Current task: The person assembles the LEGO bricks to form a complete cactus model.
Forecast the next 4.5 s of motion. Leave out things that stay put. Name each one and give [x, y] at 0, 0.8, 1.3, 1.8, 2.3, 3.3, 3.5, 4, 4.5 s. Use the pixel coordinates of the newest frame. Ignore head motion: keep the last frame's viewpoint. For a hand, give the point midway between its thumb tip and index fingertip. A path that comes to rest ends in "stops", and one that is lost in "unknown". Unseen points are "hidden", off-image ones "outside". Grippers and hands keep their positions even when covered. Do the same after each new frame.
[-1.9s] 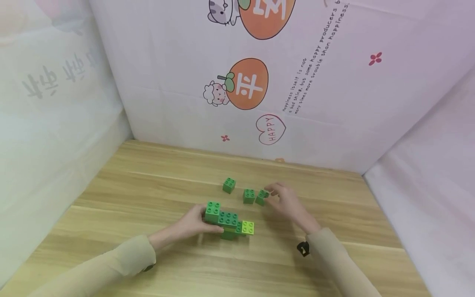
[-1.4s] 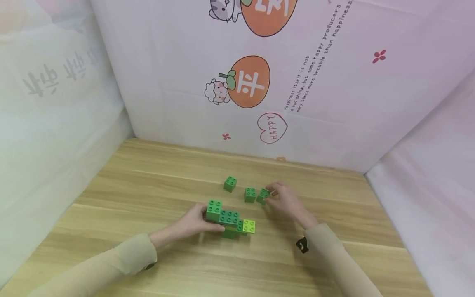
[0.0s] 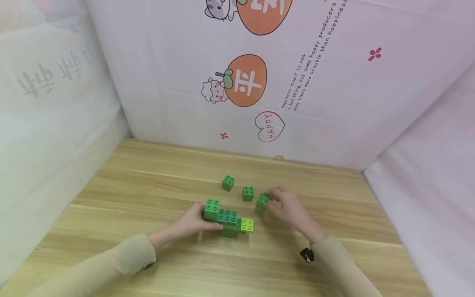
green 2x2 LEGO brick: [263, 201] [258, 209] [258, 212] [258, 215] [255, 220] stops
right hand: [272, 200] [267, 209] [268, 211] [267, 215] [265, 220] [264, 221] stops

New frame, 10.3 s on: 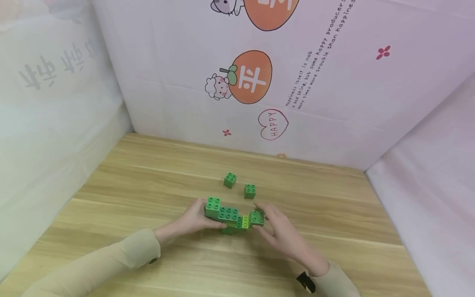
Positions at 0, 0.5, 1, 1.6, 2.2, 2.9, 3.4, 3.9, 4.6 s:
right hand: [260, 216] [260, 219] [261, 219] [260, 218] [263, 207] [264, 189] [261, 189] [260, 191] [261, 192]

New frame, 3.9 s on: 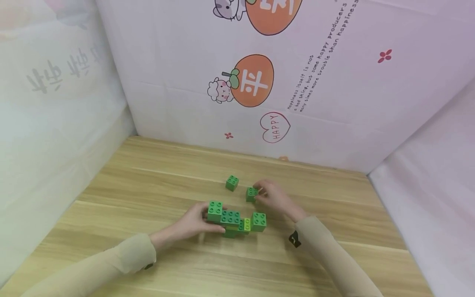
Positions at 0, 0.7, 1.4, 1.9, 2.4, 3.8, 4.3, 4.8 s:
green 2x2 LEGO brick: [252, 195] [254, 196] [250, 198] [244, 201] [238, 208] [235, 214] stops
right hand: [261, 193] [263, 195] [259, 197] [255, 201] [248, 208] [243, 213] stops

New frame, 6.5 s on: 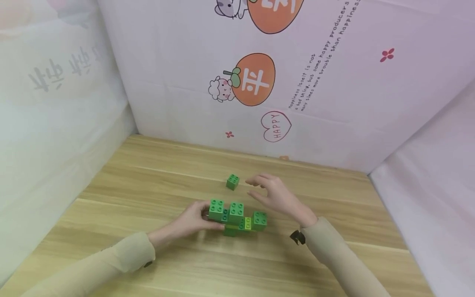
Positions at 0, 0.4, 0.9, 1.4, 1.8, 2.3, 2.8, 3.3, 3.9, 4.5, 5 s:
green 2x2 LEGO brick: [232, 181] [232, 181] [232, 181] [233, 181] [234, 180] [237, 182] [239, 180] [235, 184] [238, 187] [238, 195] [238, 200]
right hand: [253, 188] [251, 182] [248, 181] [242, 182] [241, 182] [246, 181] [247, 181] [244, 185] [247, 187] [248, 196] [249, 201]

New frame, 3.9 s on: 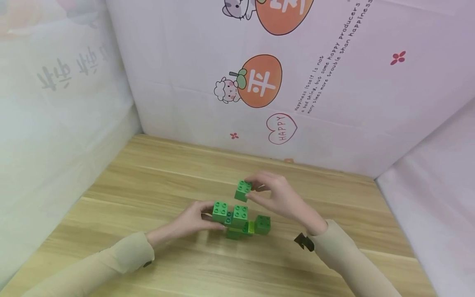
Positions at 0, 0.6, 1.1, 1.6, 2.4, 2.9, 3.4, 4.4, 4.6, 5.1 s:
green 2x2 LEGO brick: [243, 191] [244, 199] [243, 204] [244, 208] stops
right hand: [252, 190] [254, 199] [254, 205] [254, 207] [253, 209] [253, 209] [253, 208] [277, 223] stops

